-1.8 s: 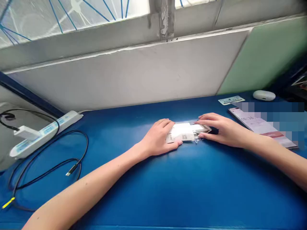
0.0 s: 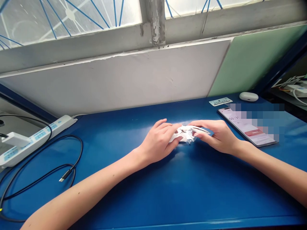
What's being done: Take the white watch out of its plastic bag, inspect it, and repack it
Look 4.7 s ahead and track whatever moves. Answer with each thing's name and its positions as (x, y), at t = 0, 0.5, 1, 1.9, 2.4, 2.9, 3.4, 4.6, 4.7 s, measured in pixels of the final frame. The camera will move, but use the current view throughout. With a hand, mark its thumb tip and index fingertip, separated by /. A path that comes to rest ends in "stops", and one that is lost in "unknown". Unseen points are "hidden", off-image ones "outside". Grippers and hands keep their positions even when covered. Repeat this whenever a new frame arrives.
white wristwatch: (193, 129) (178, 103) (171, 119) (174, 119) (172, 119) (173, 119) (172, 119) (172, 118) (173, 116)
left hand: (179, 137)/(183, 130) (177, 124)/(178, 127) (178, 124)/(184, 129) (179, 123)/(187, 132) (177, 123)/(184, 131) (179, 123)/(187, 132) (176, 124)/(185, 132) (183, 122)/(189, 132) (182, 123)/(189, 132)
right hand: (193, 134)/(187, 129) (175, 93)/(175, 104) (167, 102)/(158, 107) (168, 102)/(158, 108) (168, 101)/(159, 106) (168, 102)/(157, 105) (170, 98)/(157, 107) (165, 104)/(157, 106) (167, 103)/(159, 102)

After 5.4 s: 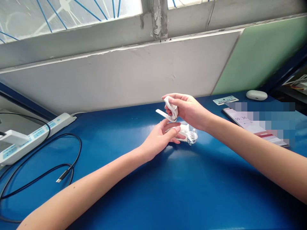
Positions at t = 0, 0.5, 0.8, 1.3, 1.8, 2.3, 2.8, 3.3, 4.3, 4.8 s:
white wristwatch: (171, 110) (168, 114) (170, 115) (175, 119) (178, 122) (176, 116) (176, 115) (175, 116) (169, 109) (190, 122)
clear plastic bag with white label: (187, 135) (187, 135) (187, 135) (187, 135) (187, 135) (187, 135) (187, 135) (187, 135) (187, 135) (181, 134)
left hand: (183, 126)/(182, 120) (182, 122)/(181, 126) (182, 122)/(185, 128) (191, 133)/(189, 139) (187, 129)/(190, 138) (190, 128)/(189, 136) (183, 125)/(187, 134) (180, 123)/(186, 135) (169, 118)/(170, 118) (180, 142)/(177, 119)
right hand: (166, 98)/(165, 100) (163, 105)/(164, 108) (165, 101)/(165, 108) (171, 97)/(162, 99) (167, 111)/(162, 101) (170, 99)/(159, 101) (172, 95)/(160, 104) (175, 88)/(161, 100) (172, 106)/(166, 107) (203, 125)/(193, 119)

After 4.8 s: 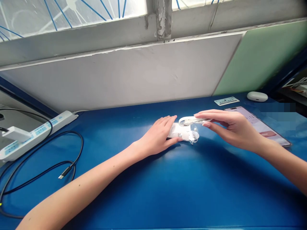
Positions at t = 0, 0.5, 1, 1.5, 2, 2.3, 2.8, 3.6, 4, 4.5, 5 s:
white wristwatch: (192, 121) (198, 125) (197, 129) (194, 130) hidden hidden hidden hidden hidden hidden hidden
left hand: (182, 140)/(179, 118) (181, 144)/(175, 125) (180, 138)/(176, 126) (180, 140)/(176, 125) (181, 141)/(177, 125) (180, 141)/(176, 125) (181, 141)/(177, 124) stops
right hand: (205, 124)/(195, 117) (209, 128)/(200, 124) (204, 132)/(196, 128) (206, 133)/(193, 129) (202, 133)/(190, 130) (202, 133)/(193, 129) (196, 147)/(185, 134) (195, 137)/(187, 128) (194, 140)/(185, 130) (194, 140)/(184, 130) (193, 139)/(183, 132)

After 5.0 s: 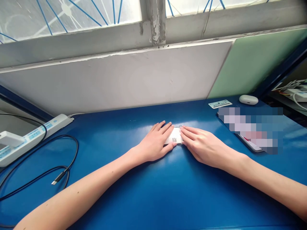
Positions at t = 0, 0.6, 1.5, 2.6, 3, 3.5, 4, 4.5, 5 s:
white wristwatch: hidden hidden hidden (180, 142) (178, 141) (176, 135) stops
clear plastic bag with white label: (175, 136) (174, 136) (177, 130) (180, 146) (179, 145) (177, 137) stops
left hand: (176, 144)/(175, 127) (177, 145)/(172, 130) (173, 137)/(172, 122) (176, 166)/(184, 128) (173, 162)/(181, 131) (176, 154)/(176, 125) (178, 155)/(176, 126) (178, 154)/(175, 132) (179, 152)/(176, 125)
right hand: (188, 142)/(179, 136) (186, 135)/(179, 137) (193, 127)/(186, 129) (186, 129)/(185, 135) (185, 129)/(181, 128) (184, 145)/(179, 125) (186, 143)/(181, 125) (186, 140)/(180, 126) (186, 147)/(181, 124)

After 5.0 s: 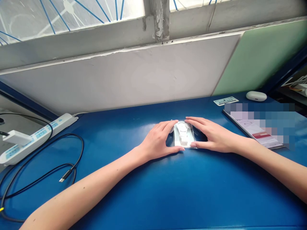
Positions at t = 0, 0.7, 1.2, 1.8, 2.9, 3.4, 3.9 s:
left hand: (184, 150)/(181, 123) (176, 136)/(176, 125) (179, 140)/(175, 119) (181, 150)/(176, 121) (177, 148)/(172, 121) (179, 148)/(174, 122) (179, 149)/(176, 122)
right hand: (191, 145)/(185, 122) (193, 144)/(184, 121) (193, 144)/(186, 117) (194, 146)/(185, 118) (194, 150)/(185, 119) (196, 150)/(186, 119) unknown

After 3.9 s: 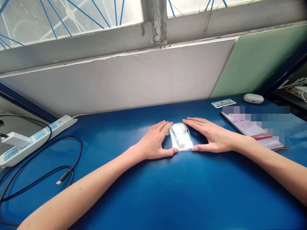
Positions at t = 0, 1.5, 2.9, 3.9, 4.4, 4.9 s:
white wristwatch: (180, 135) (177, 131) (177, 134) (177, 134) (177, 134) (176, 130)
clear plastic bag with white label: (181, 137) (177, 130) (176, 134) (176, 134) (176, 134) (175, 130)
left hand: (177, 152)/(174, 124) (172, 138)/(171, 124) (169, 149)/(168, 126) (168, 147)/(168, 126) (169, 151)/(168, 126) (168, 139)/(169, 127)

